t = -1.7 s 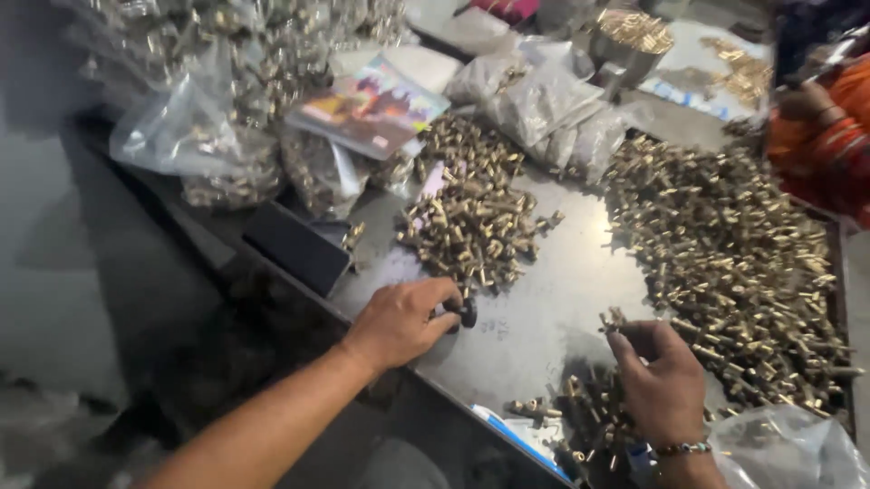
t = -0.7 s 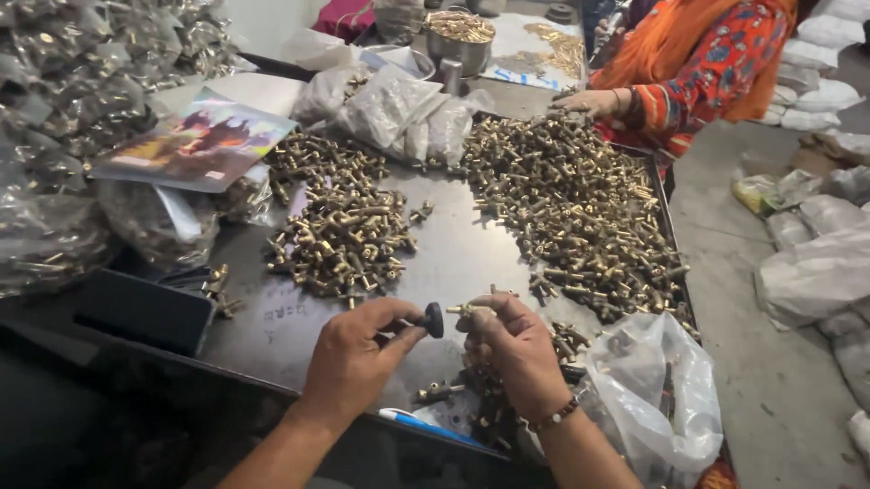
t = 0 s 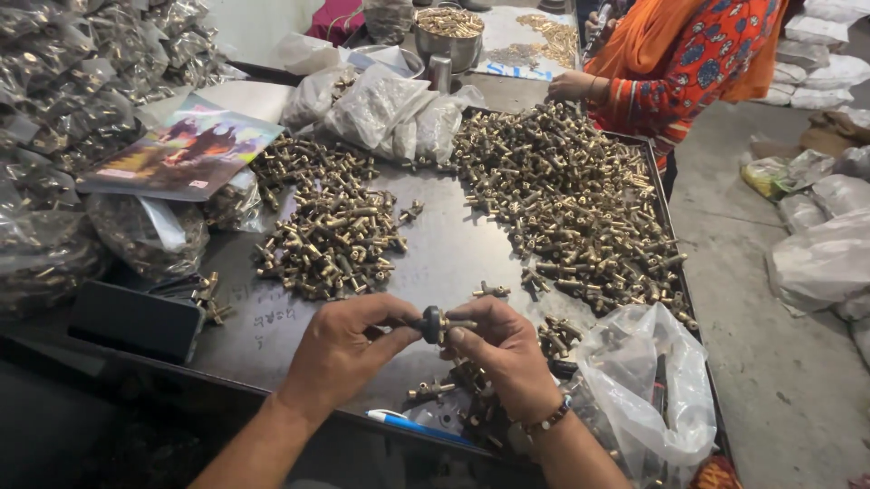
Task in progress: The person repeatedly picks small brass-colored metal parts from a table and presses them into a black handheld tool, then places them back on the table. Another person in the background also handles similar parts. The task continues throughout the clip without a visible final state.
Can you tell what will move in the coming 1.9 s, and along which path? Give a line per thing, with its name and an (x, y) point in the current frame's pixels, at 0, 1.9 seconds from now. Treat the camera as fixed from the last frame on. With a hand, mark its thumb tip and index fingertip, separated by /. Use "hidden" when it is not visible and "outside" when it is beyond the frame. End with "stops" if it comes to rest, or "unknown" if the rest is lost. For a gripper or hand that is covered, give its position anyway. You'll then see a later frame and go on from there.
black smartphone: (136, 322) (432, 277)
left hand: (415, 333)/(418, 319) (421, 274)/(413, 256)
right hand: (457, 331)/(452, 320) (454, 414)/(456, 400)

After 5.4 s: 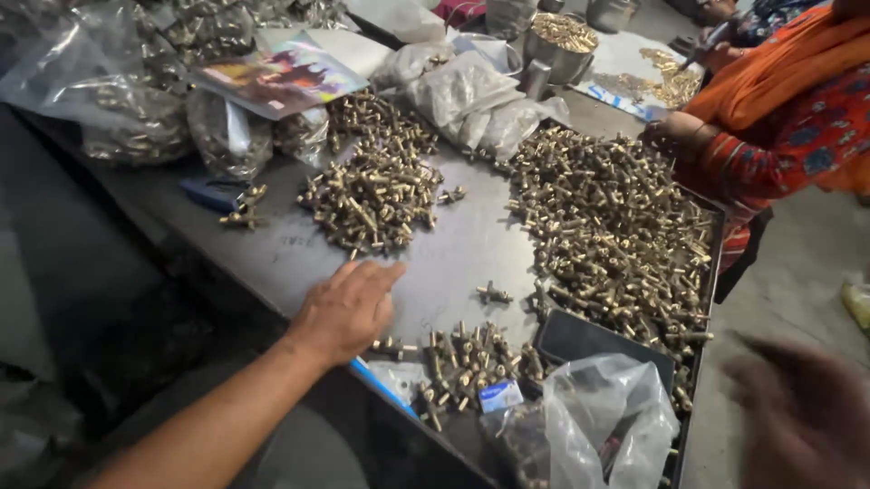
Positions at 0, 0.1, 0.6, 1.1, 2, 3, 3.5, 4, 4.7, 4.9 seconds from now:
black handheld gauge tool: hidden (397, 296) (398, 290) (411, 291) (461, 260) (465, 272) (431, 289) (446, 279) (469, 268) (464, 259)
left hand: (390, 301)/(398, 265) (391, 299)/(403, 261) (408, 295)/(400, 286) (417, 291)/(414, 282) (448, 264)/(451, 253) (456, 290)/(453, 274) (423, 299)/(417, 282) (436, 289)/(433, 277) (456, 277)/(454, 260) (452, 267)/(452, 253)
right hand: (649, 474)/(648, 436) (569, 338)/(571, 303) (407, 347)/(414, 333) (481, 277)/(479, 278) (496, 275)/(495, 262) (494, 275)/(487, 277) (495, 333)/(466, 320) (476, 334)/(478, 319) (507, 270)/(494, 266) (509, 266)/(498, 258)

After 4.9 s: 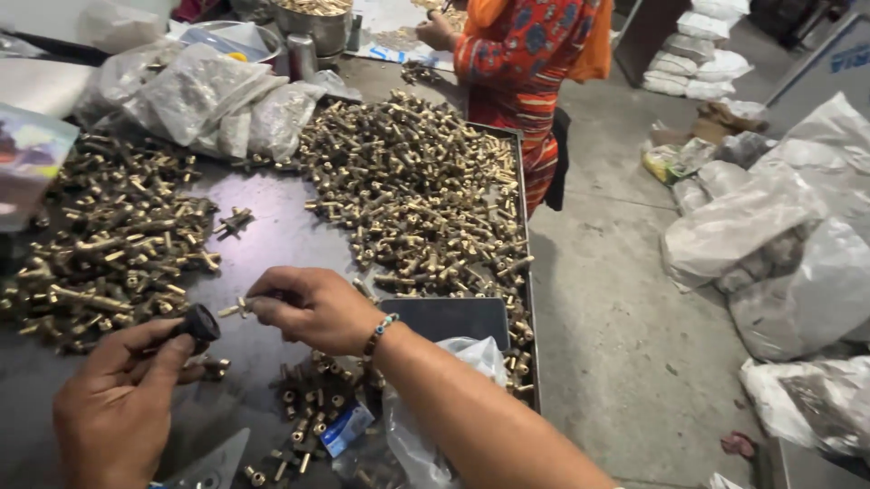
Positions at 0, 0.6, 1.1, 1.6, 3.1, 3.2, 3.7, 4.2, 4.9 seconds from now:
black handheld gauge tool: (197, 325) (224, 341) (130, 319) outside (202, 316) (203, 308) (208, 307) (189, 321) (38, 263)
small brass part: (242, 307) (233, 331) (247, 270) hidden hidden hidden hidden hidden hidden
small brass part: hidden hidden hidden hidden (254, 282) (247, 287) (246, 292) (240, 301) hidden
left hand: (186, 342)/(180, 323) (201, 351)/(209, 341) (137, 335)/(116, 327) outside (197, 335)/(188, 318) (194, 326)/(190, 312) (196, 325)/(187, 308) (179, 342)/(163, 326) (49, 277)/(21, 260)
right hand: (255, 311)/(244, 304) (244, 339)/(228, 328) (260, 269)/(253, 276) (281, 405)/(258, 402) (271, 275)/(262, 274) (266, 278)/(256, 282) (258, 294)/(247, 286) (256, 292)/(246, 299) (201, 325)/(196, 283)

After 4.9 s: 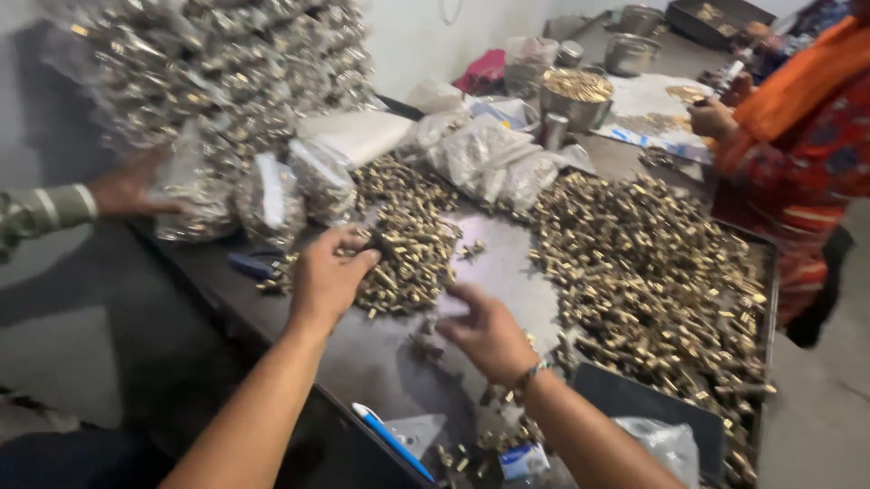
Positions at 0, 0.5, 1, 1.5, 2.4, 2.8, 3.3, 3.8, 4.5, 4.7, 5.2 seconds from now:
black handheld gauge tool: (367, 244) (444, 310) (280, 153) (480, 306) (474, 304) (477, 310) (464, 313) (466, 321) (432, 341) (436, 347) (459, 343)
small brass part: hidden (513, 325) (519, 313) (504, 299) (491, 306) (492, 311) (487, 314) (490, 321) hidden hidden hidden
left hand: (370, 256)/(359, 240) (441, 322)/(435, 313) (280, 163)/(265, 157) (472, 313)/(468, 302) (464, 313)/(463, 300) (465, 319)/(463, 305) (452, 322)/(454, 311) (457, 334)/(453, 328) (429, 350)/(417, 340) (431, 357)/(421, 345) (451, 355)/(445, 341)
right hand: (440, 325)/(444, 292) (509, 335)/(511, 318) (522, 325)/(533, 316) (522, 299)/(511, 302) (508, 305)/(496, 308) (507, 311)/(492, 308) (495, 319)/(485, 313) (497, 312)/(494, 331) (511, 339)/(496, 312) (505, 380)/(486, 375) (501, 321)/(500, 321)

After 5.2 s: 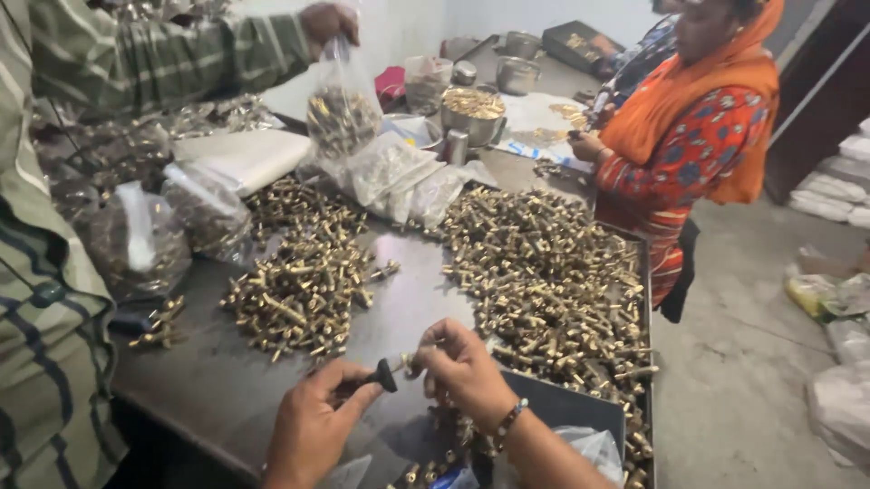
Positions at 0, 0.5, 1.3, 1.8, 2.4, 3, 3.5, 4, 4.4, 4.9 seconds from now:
black handheld gauge tool: (382, 376) (388, 380) (384, 378) (385, 380) (380, 375) (383, 384) (387, 374) (390, 385) (398, 384) (373, 372)
right hand: (422, 348)/(422, 347) (417, 362)/(409, 359) (406, 373)/(400, 368) (411, 370)/(406, 371) (448, 371)/(438, 348) (435, 385)/(437, 371) (429, 363)/(417, 358) (414, 387)/(406, 380) (423, 359)/(424, 384) (474, 383)/(449, 369)

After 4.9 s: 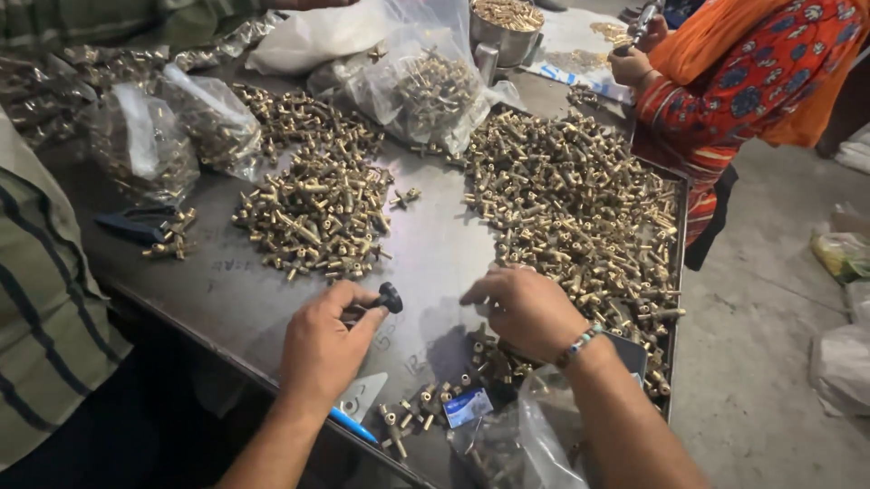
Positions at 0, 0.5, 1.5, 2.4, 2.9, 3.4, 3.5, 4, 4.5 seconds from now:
black handheld gauge tool: (387, 297) (400, 303) (399, 307) (382, 289) (357, 268) (431, 313) (431, 311) (242, 247) (411, 300)
left hand: (381, 312)/(369, 301) (393, 315)/(384, 301) (389, 310)/(392, 302) (378, 302)/(366, 284) (356, 282)/(342, 258) (423, 325)/(418, 314) (423, 326)/(417, 314) (240, 255)/(220, 253) (401, 310)/(394, 297)
right hand: (492, 316)/(466, 300) (466, 327)/(453, 318) (431, 312)/(432, 302) (453, 379)/(428, 358) (451, 355)/(446, 339) (467, 280)/(459, 273) (469, 284)/(462, 279) (468, 287)/(462, 283) (472, 277)/(464, 279)

